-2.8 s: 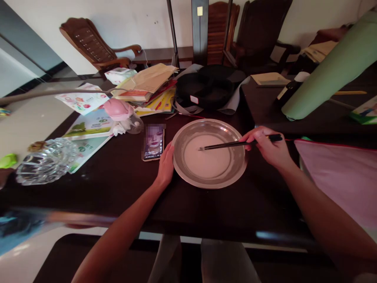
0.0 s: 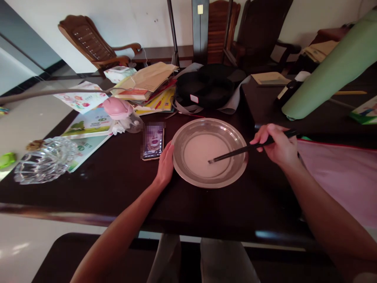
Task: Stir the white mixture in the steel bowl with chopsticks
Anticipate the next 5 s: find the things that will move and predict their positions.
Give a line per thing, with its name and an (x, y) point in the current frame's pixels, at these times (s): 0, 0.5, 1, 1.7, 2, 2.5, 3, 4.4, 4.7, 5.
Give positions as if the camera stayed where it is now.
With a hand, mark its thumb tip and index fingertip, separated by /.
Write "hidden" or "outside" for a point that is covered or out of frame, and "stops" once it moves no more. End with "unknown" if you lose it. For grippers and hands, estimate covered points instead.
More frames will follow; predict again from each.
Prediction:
pair of black chopsticks: (252, 147) (245, 151) (237, 152) (251, 147) (247, 141) (252, 145) (248, 149) (235, 151) (249, 148) (246, 144)
right hand: (267, 127)/(260, 144) (259, 133)/(253, 148) (250, 138)/(244, 150) (265, 128)/(258, 144) (259, 129)/(253, 142) (264, 128)/(256, 144) (260, 131)/(253, 147) (248, 139)/(243, 150) (261, 131)/(254, 147) (257, 131)/(250, 144)

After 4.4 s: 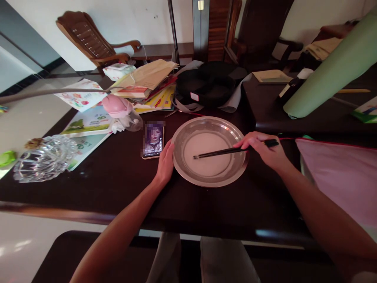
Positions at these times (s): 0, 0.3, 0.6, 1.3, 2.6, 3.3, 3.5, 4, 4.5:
pair of black chopsticks: (236, 150) (250, 147) (247, 142) (237, 149) (237, 146) (248, 149) (238, 144) (245, 143) (250, 141)
right hand: (250, 138)/(244, 149) (263, 130)/(255, 146) (258, 130)/(251, 143) (250, 137)/(244, 148) (250, 136)/(243, 146) (261, 131)/(255, 147) (250, 135)/(244, 145) (257, 131)/(250, 143) (262, 128)/(254, 142)

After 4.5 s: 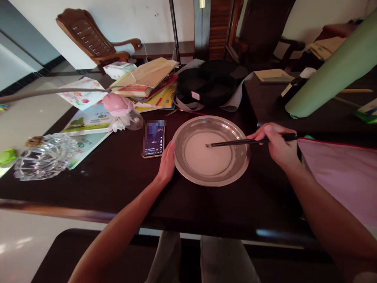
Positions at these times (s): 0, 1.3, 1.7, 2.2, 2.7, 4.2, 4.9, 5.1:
pair of black chopsticks: (252, 141) (243, 149) (255, 144) (253, 147) (246, 149) (240, 151) (245, 142) (242, 151)
left hand: (174, 141)/(182, 139) (170, 139)/(178, 137) (170, 140)/(178, 136) (173, 140)/(183, 147) (174, 140)/(184, 146) (173, 140)/(183, 141) stops
right hand: (264, 127)/(255, 141) (254, 138)/(248, 150) (267, 126)/(260, 142) (266, 129)/(259, 144) (260, 133)/(253, 147) (254, 138)/(247, 151) (257, 133)/(248, 143) (256, 137)/(248, 150)

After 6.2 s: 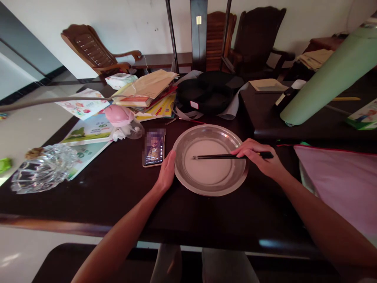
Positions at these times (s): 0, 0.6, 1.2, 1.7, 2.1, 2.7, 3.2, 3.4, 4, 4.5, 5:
pair of black chopsticks: (233, 156) (251, 152) (252, 156) (254, 153) (239, 151) (252, 151) (251, 151) (248, 162) (233, 160) (234, 160) (236, 160)
left hand: (175, 149)/(184, 150) (176, 149)/(184, 156) (176, 149)/(184, 156) (176, 149)/(184, 156) (176, 149)/(182, 159) (176, 149)/(184, 157) (176, 149)/(181, 160) (176, 149)/(182, 158) (176, 149)/(184, 153) stops
right hand: (245, 151)/(238, 159) (262, 140)/(253, 153) (267, 138)/(257, 155) (271, 136)/(260, 153) (253, 142)/(245, 154) (266, 138)/(255, 152) (265, 139)/(254, 152) (264, 145)/(254, 162) (246, 150)/(239, 161) (246, 149)/(240, 161) (248, 148)/(241, 160)

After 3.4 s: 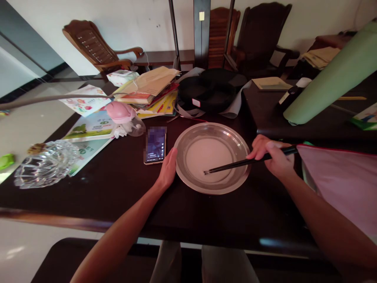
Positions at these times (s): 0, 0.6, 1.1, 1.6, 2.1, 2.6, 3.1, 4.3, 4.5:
pair of black chopsticks: (250, 161) (235, 158) (236, 158) (238, 159) (244, 160) (251, 157) (254, 157) (239, 159) (240, 150)
left hand: (177, 147)/(183, 156) (177, 147)/(185, 151) (177, 147)/(186, 151) (177, 147)/(186, 149) stops
right hand: (267, 144)/(256, 161) (248, 149)/(241, 159) (249, 148)/(242, 160) (251, 147)/(243, 159) (257, 144)/(248, 159) (268, 140)/(257, 157) (272, 139)/(260, 156) (252, 146)/(244, 159) (252, 143)/(245, 153)

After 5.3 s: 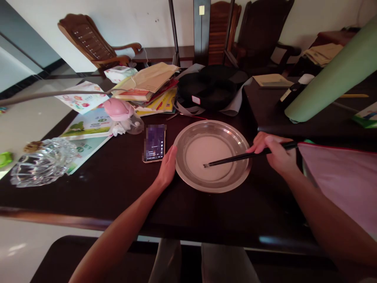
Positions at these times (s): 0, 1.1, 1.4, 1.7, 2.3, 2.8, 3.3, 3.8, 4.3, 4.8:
pair of black chopsticks: (250, 155) (245, 157) (253, 147) (235, 155) (235, 154) (238, 157) (247, 157) (253, 155) (258, 152) (259, 149)
right hand: (265, 139)/(255, 154) (259, 141)/(251, 156) (268, 133)/(256, 147) (250, 146)/(242, 156) (248, 147)/(240, 157) (249, 147)/(242, 157) (261, 141)/(253, 155) (270, 136)/(260, 153) (277, 133)/(264, 151) (276, 132)/(263, 148)

